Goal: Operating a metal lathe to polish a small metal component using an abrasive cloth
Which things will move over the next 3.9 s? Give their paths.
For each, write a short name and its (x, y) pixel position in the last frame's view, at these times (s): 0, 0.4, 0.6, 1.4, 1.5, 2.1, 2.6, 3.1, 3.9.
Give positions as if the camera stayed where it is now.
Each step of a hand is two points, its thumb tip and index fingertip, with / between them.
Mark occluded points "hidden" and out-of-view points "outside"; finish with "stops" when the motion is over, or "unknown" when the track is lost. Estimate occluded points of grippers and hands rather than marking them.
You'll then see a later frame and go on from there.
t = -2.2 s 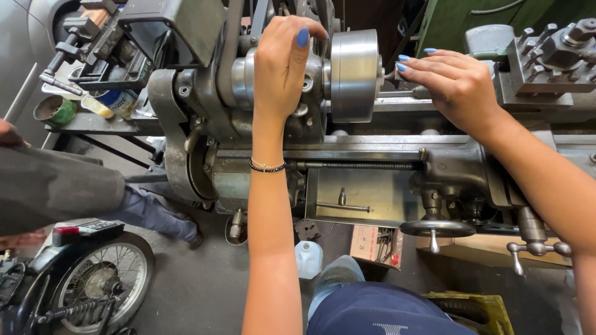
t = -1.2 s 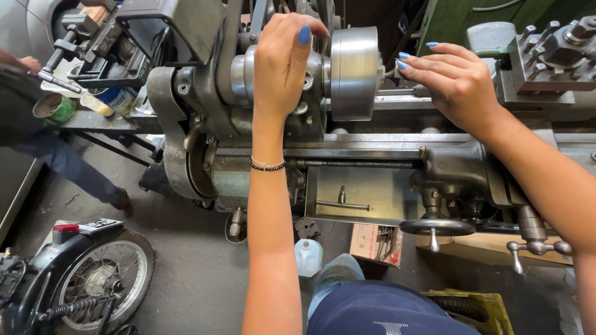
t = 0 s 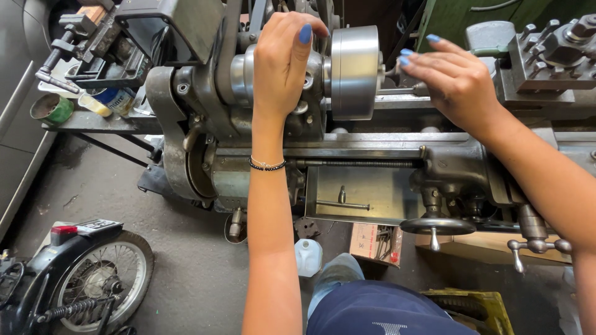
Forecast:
small piece of abrasive cloth: (399, 66) (419, 48) (413, 55) (400, 69) (401, 64) (400, 69) (416, 53) (403, 60) (399, 66)
right hand: (418, 71)/(405, 65) (441, 53)/(424, 44) (433, 59)/(418, 51) (427, 71)/(408, 63) (427, 69)/(408, 65) (427, 69)/(406, 69) (444, 54)/(419, 53) (428, 69)/(407, 64) (417, 71)/(403, 66)

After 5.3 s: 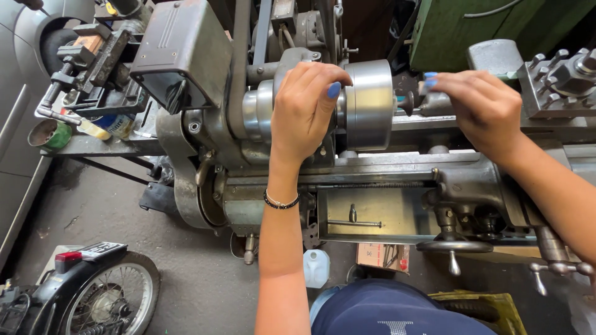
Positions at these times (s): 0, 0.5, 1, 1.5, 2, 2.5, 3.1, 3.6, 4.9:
small piece of abrasive cloth: (423, 87) (411, 101) (411, 97) stops
right hand: (453, 85)/(431, 86) (424, 109)/(415, 102) (424, 111)/(413, 104) stops

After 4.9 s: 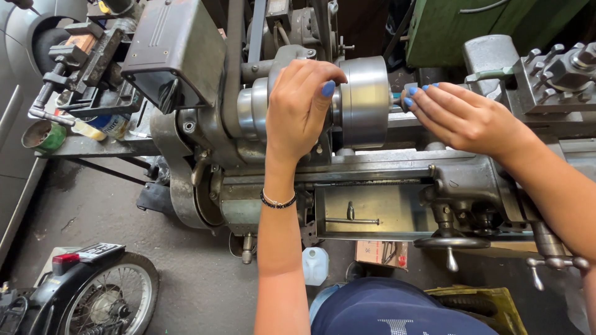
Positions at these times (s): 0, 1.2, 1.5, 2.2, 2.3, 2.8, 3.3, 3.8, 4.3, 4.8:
small piece of abrasive cloth: (409, 94) (419, 85) (410, 92) (407, 95) stops
right hand: (421, 111)/(409, 102) (440, 82)/(431, 82) (433, 89)/(422, 90) (429, 98)/(417, 99) (428, 98)/(417, 100) (423, 105)/(416, 104) stops

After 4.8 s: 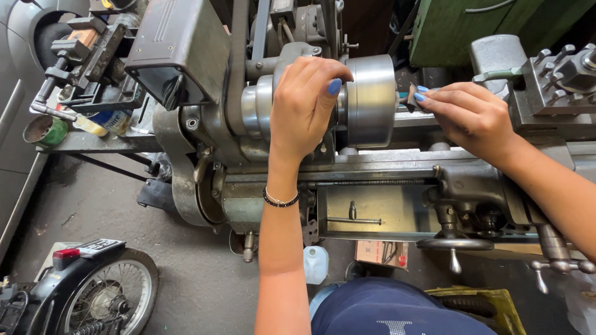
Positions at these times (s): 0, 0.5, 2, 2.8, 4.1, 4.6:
left hand: (335, 85)/(348, 82) (335, 83)/(348, 80) (340, 72)/(350, 81) (344, 70)/(351, 81) stops

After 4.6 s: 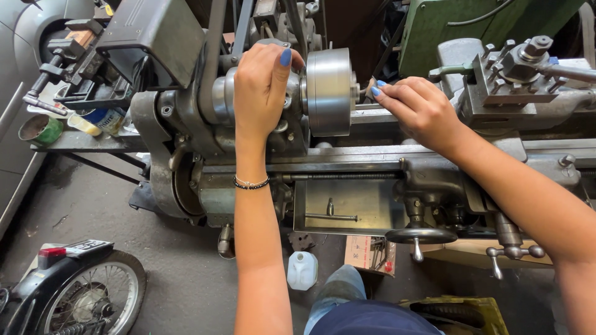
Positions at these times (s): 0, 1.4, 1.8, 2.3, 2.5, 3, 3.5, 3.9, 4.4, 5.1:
small piece of abrasive cloth: (371, 88) (377, 85) (376, 85) (375, 85) (374, 85) (373, 86) (385, 72) (374, 82) (371, 84) (370, 84)
right hand: (388, 99)/(378, 94) (395, 89)/(388, 86) (392, 91)/(385, 84) (391, 93)/(385, 87) (394, 92)/(384, 88) (394, 94)/(382, 90) (406, 74)/(397, 67) (391, 86)/(382, 82) (392, 88)/(377, 87) (393, 89)/(376, 88)

